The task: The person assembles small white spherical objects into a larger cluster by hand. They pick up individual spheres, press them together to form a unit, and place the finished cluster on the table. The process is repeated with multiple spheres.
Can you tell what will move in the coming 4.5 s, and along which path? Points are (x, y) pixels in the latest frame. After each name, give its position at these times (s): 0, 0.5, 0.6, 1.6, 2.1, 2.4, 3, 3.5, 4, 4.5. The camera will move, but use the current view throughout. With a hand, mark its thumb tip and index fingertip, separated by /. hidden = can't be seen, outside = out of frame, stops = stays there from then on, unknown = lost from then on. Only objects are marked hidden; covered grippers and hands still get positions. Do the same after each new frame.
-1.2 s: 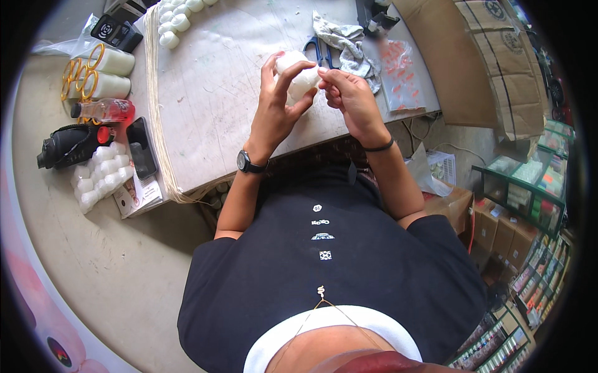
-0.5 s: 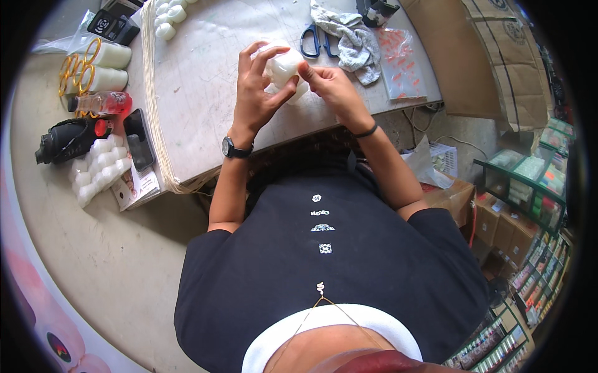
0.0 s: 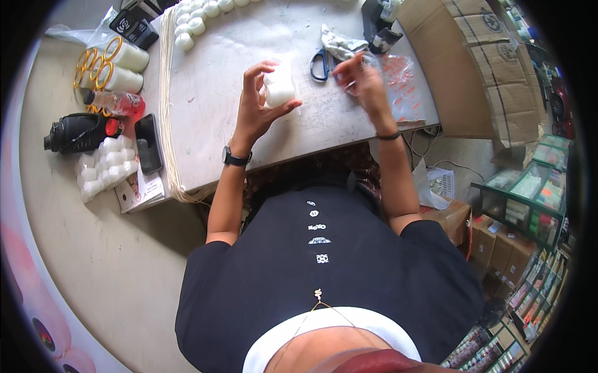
plastic-wrapped cluster of white candles: (278, 85) (277, 91) (277, 88) (279, 75) (278, 77) (282, 76) (283, 76) stops
left hand: (302, 109)/(274, 68) (278, 109)/(279, 77) (267, 103)/(269, 71) (298, 91)/(291, 68) (290, 90)/(276, 67) (300, 95)/(282, 71) (298, 95)/(293, 73) (308, 90)/(291, 70) (306, 80)/(290, 70) (298, 89)/(290, 70)
right hand: (353, 57)/(341, 71) (398, 18)/(397, 21) (392, 28)/(391, 35) (296, 71)/(302, 77) (316, 69)/(314, 78) (294, 70)/(300, 80) (299, 82)/(307, 89) (299, 77)/(315, 81) (417, 31)/(412, 33) (390, 28)/(390, 35)

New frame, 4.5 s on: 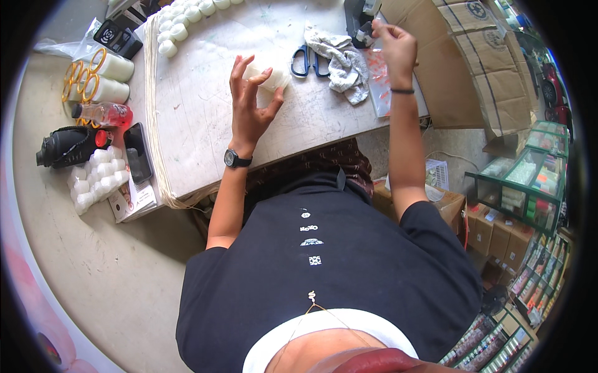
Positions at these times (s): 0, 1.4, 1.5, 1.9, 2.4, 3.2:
plastic-wrapped cluster of white candles: (268, 78) (271, 78) (270, 76) (263, 71) (242, 96) (245, 133)
left hand: (281, 90)/(271, 72) (278, 74)/(272, 64) (276, 73)/(271, 64) (249, 69)/(250, 59) (170, 100)/(207, 69) (192, 128)/(210, 114)
right hand: (371, 22)/(372, 29) (284, 83)/(291, 87) (284, 82)/(290, 87) (259, 88)/(280, 47) (263, 120)/(271, 57) (309, 138)/(313, 1)

